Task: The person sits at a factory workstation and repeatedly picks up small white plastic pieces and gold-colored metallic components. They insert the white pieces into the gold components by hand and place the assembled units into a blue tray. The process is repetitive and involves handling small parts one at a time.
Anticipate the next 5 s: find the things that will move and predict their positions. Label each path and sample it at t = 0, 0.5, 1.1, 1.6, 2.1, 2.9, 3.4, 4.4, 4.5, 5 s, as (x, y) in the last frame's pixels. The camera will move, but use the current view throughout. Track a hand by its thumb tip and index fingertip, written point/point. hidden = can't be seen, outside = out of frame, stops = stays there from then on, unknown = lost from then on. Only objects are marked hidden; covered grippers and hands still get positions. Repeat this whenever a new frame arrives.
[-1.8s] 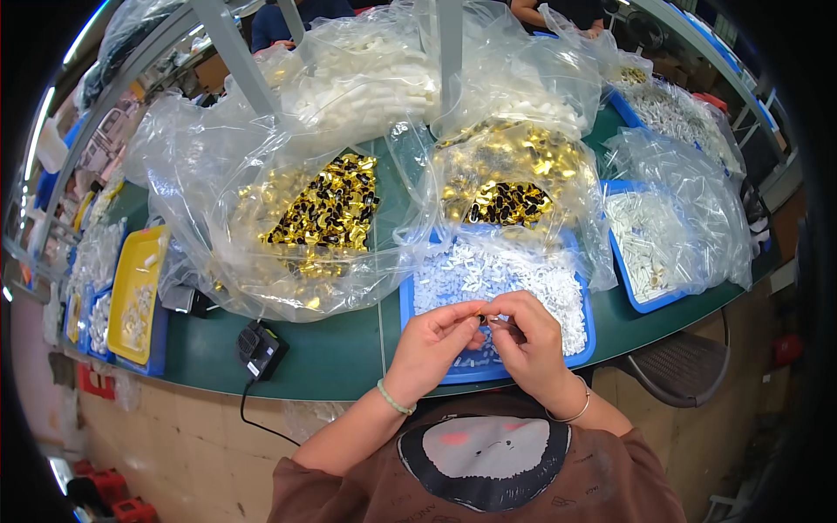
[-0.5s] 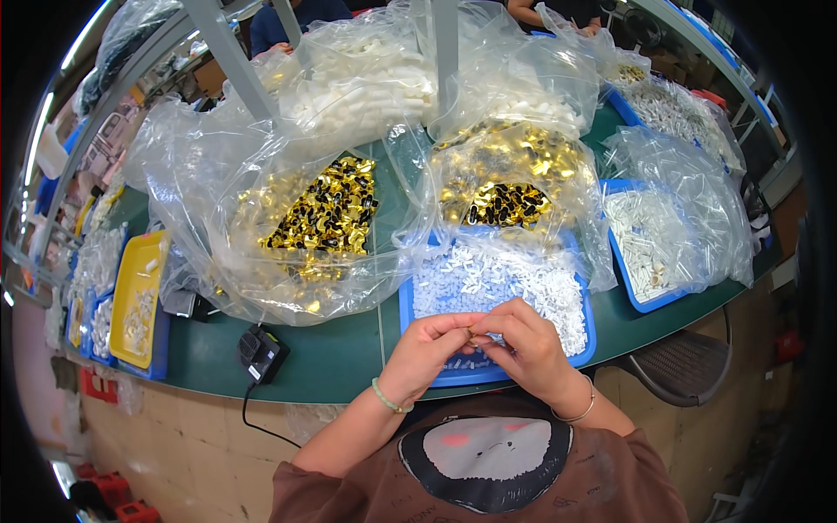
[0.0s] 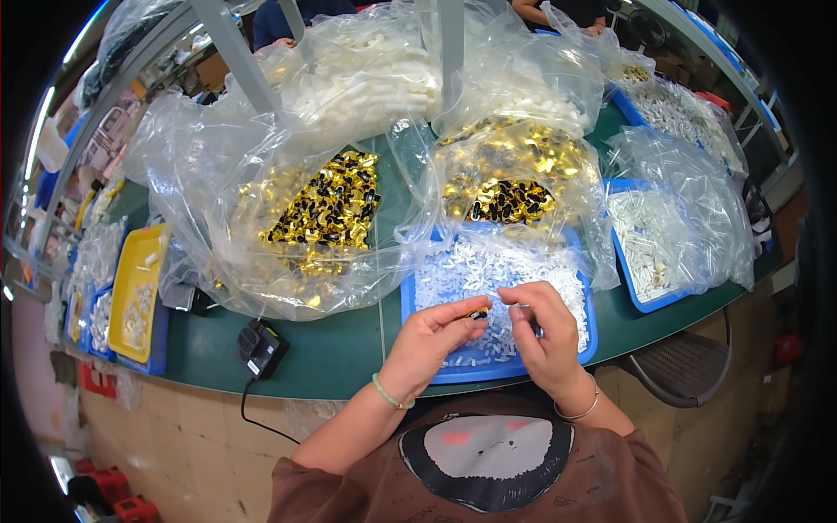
metal tweezers: (531, 320) (546, 328) (509, 340) (503, 341) (494, 344) (505, 345) (554, 339) (488, 335) (491, 335) (523, 300)
small gold and black metal component: (480, 314) (475, 315) (475, 310) (477, 310) (477, 315) (482, 311) (469, 307) (455, 300) (456, 301) (474, 298)
left hand: (472, 319)/(485, 299) (468, 316)/(483, 302) (468, 312)/(480, 297) (469, 311)/(481, 298) (468, 313)/(481, 303) (473, 315)/(485, 301) (467, 309)/(477, 299) (457, 307)/(459, 290) (457, 307)/(460, 291) (459, 302)/(478, 287)
right hand: (514, 314)/(504, 295) (535, 319)/(532, 323) (500, 349)/(504, 336) (498, 349)/(501, 340) (500, 366)/(491, 351) (499, 348)/(498, 337) (527, 330)/(533, 323) (494, 345)/(496, 333) (492, 342)/(494, 332) (489, 311)/(489, 306)

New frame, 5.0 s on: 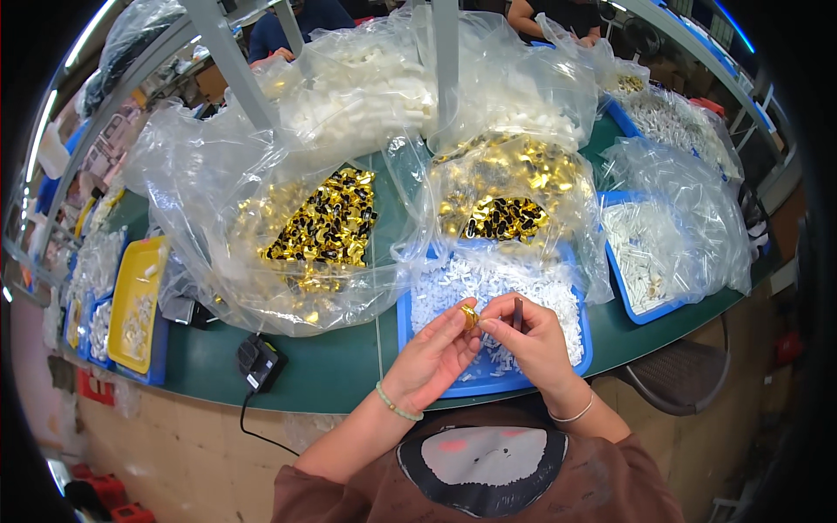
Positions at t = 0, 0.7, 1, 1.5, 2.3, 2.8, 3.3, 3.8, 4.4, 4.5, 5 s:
metal tweezers: (518, 316) (518, 312) (515, 312) (518, 318) (498, 332) (483, 331) (481, 330) (512, 317) (504, 329) (501, 332) (502, 337)
small gold and black metal component: (469, 315) (473, 316) (476, 319) (476, 321) (439, 347) hidden hidden hidden hidden hidden hidden
small gold and black metal component: hidden hidden hidden hidden hidden (432, 344) (441, 333) (460, 320) (461, 327) (462, 327) (457, 333)
left hand: (455, 318)/(474, 304) (462, 320)/(476, 309) (465, 323)/(478, 314) (464, 328)/(479, 322) (438, 357)/(443, 339) (439, 348)/(444, 336) (438, 340)/(446, 318) (451, 324)/(450, 297) (466, 336)/(468, 311) (466, 337)/(467, 308) (461, 337)/(462, 316)

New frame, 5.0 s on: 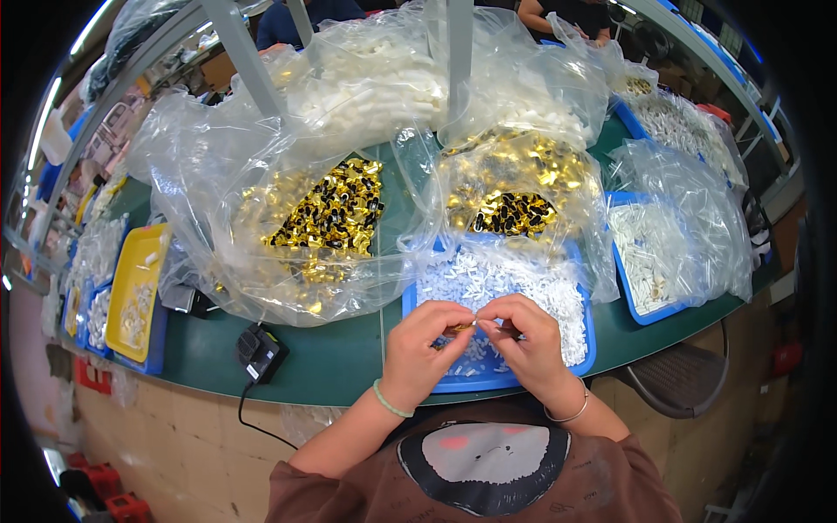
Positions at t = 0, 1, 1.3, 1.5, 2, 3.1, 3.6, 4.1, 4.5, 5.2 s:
metal tweezers: (507, 332) (497, 351) (507, 332) (478, 332) (485, 317) hidden (499, 313) (497, 308) (520, 305) (509, 323)
small gold and black metal component: (462, 327) (468, 322) (454, 307) (441, 302) (437, 301) (425, 298) (425, 299) (435, 304) (436, 303) (457, 312)
left hand: (466, 331)/(467, 310) (470, 330)/(461, 304) (455, 315)/(453, 291) (434, 306)/(437, 289) (430, 304)/(433, 281) (417, 304)/(422, 286) (416, 305)/(422, 288) (427, 308)/(432, 291) (427, 309)/(433, 293) (443, 313)/(455, 295)
right hand: (487, 328)/(486, 317) (481, 336)/(482, 317) (493, 324)/(485, 308) (484, 337)/(475, 327) (486, 325)/(488, 316) (565, 327)/(556, 294) (502, 318)/(490, 296) (498, 316)/(496, 304) (505, 306)/(500, 296) (484, 320)/(477, 309)

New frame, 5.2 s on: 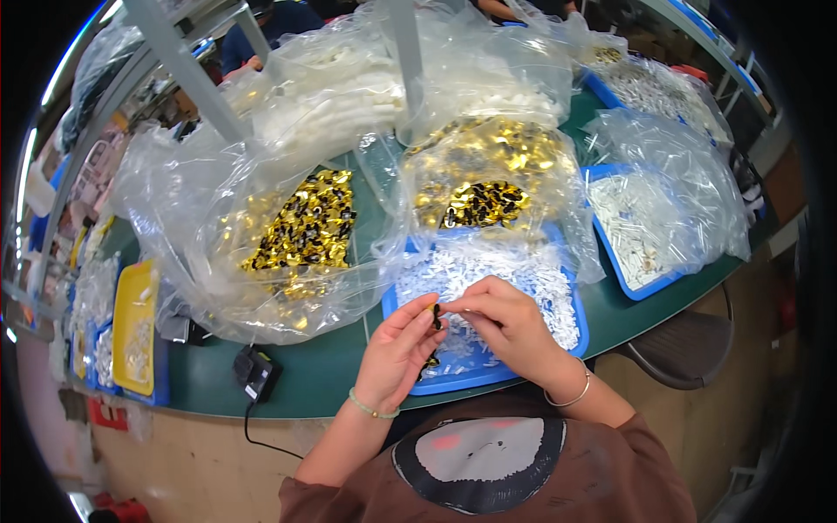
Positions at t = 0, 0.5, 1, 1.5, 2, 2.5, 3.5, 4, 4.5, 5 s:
metal tweezers: (489, 318) (469, 329) (469, 326) (479, 327) (480, 330) (480, 330) (502, 313) (487, 322) (489, 325) (483, 342)
small gold and black metal component: (435, 312) (440, 315) (440, 320) (444, 322) (449, 327) (443, 316) (432, 311) (438, 314) stops
left hand: (422, 315)/(433, 295) (425, 311)/(444, 298) (428, 312)/(449, 303) (432, 314)/(452, 302) (440, 331)/(453, 315) (448, 328)/(446, 299) (428, 317)/(435, 299) (434, 320)/(441, 305) stops
right hand: (464, 318)/(453, 308) (450, 327)/(452, 320) (453, 333)/(455, 319) (454, 328)/(447, 308) (464, 334)/(445, 315) (461, 321)/(460, 313) (502, 317)/(501, 307) (487, 329)/(486, 319) (488, 332)/(488, 324) (480, 347)/(478, 339)

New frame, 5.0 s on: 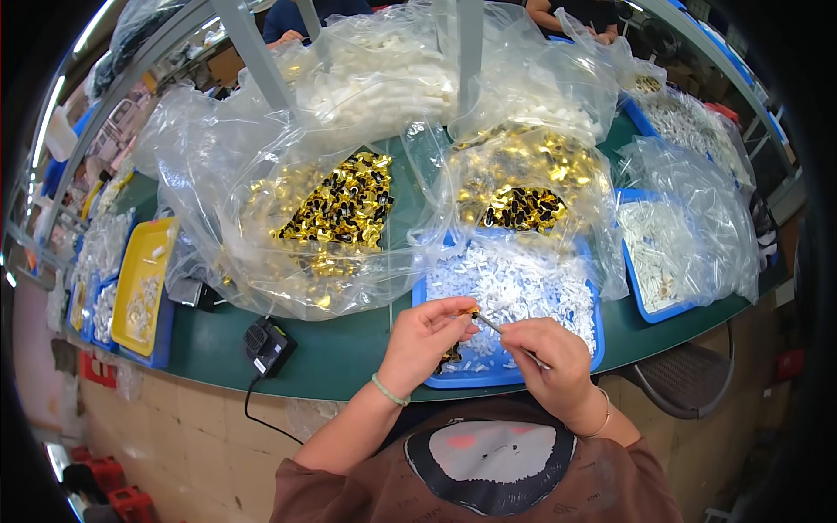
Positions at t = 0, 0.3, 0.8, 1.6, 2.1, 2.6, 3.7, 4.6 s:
metal tweezers: (513, 341) (507, 348) (497, 346) (563, 333) (507, 336) (485, 344) (499, 335) (519, 322)
small gold and black metal component: (472, 312) (467, 312) (467, 314) (457, 307) (445, 302) (451, 297) hidden hidden
small gold and black metal component: hidden hidden hidden hidden hidden hidden (465, 346) (476, 321)
left hand: (466, 318)/(473, 303) (464, 316)/(471, 304) (461, 318)/(474, 304) (462, 319)/(465, 291) (454, 310)/(459, 292) (446, 302)/(460, 288) (466, 357)/(472, 338) (477, 330)/(480, 307)
right hand: (508, 346)/(510, 337) (509, 356)/(510, 349) (506, 361)/(502, 351) (531, 325)/(531, 311) (506, 340)/(502, 328) (490, 347)/(488, 340) (501, 338)/(495, 328) (493, 324)/(491, 316)

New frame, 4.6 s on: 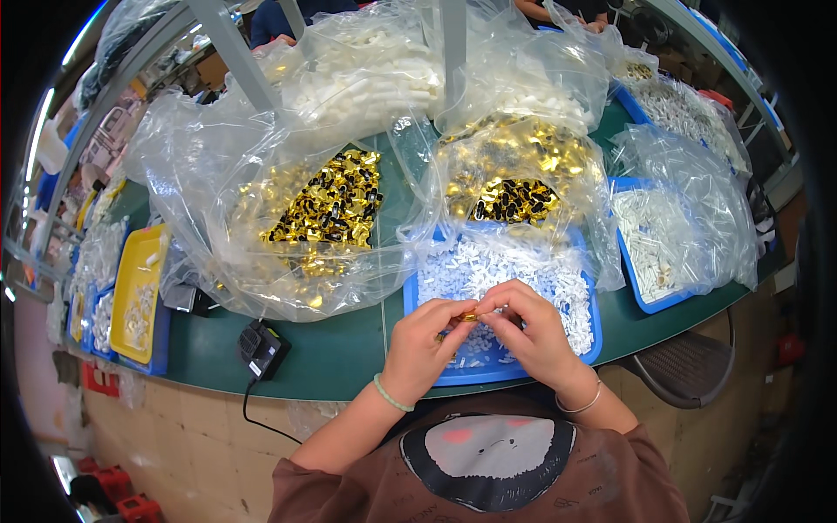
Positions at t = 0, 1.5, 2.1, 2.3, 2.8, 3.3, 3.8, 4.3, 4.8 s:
metal tweezers: (513, 316) (507, 307) (525, 308) (521, 310) (510, 324) (504, 334) (510, 330) (515, 329) (508, 339)
small gold and black metal component: (469, 316) (452, 300) (475, 309) (473, 307) (474, 316) (475, 317) stops
left hand: (471, 326)/(473, 302) (444, 304)/(449, 287) (462, 309)/(473, 295) (460, 306)/(469, 293) (460, 308)/(476, 299) (462, 307)/(482, 304) (463, 309)/(477, 304) (475, 327)/(486, 307) (474, 329)/(483, 310)
right hand: (486, 319)/(484, 312) (505, 315)/(502, 309) (500, 309)/(503, 302) (500, 309)/(502, 303) (491, 320)/(492, 312) (488, 324)/(490, 318) (485, 325)/(493, 315) (493, 322)/(491, 311) (492, 328)/(482, 314)

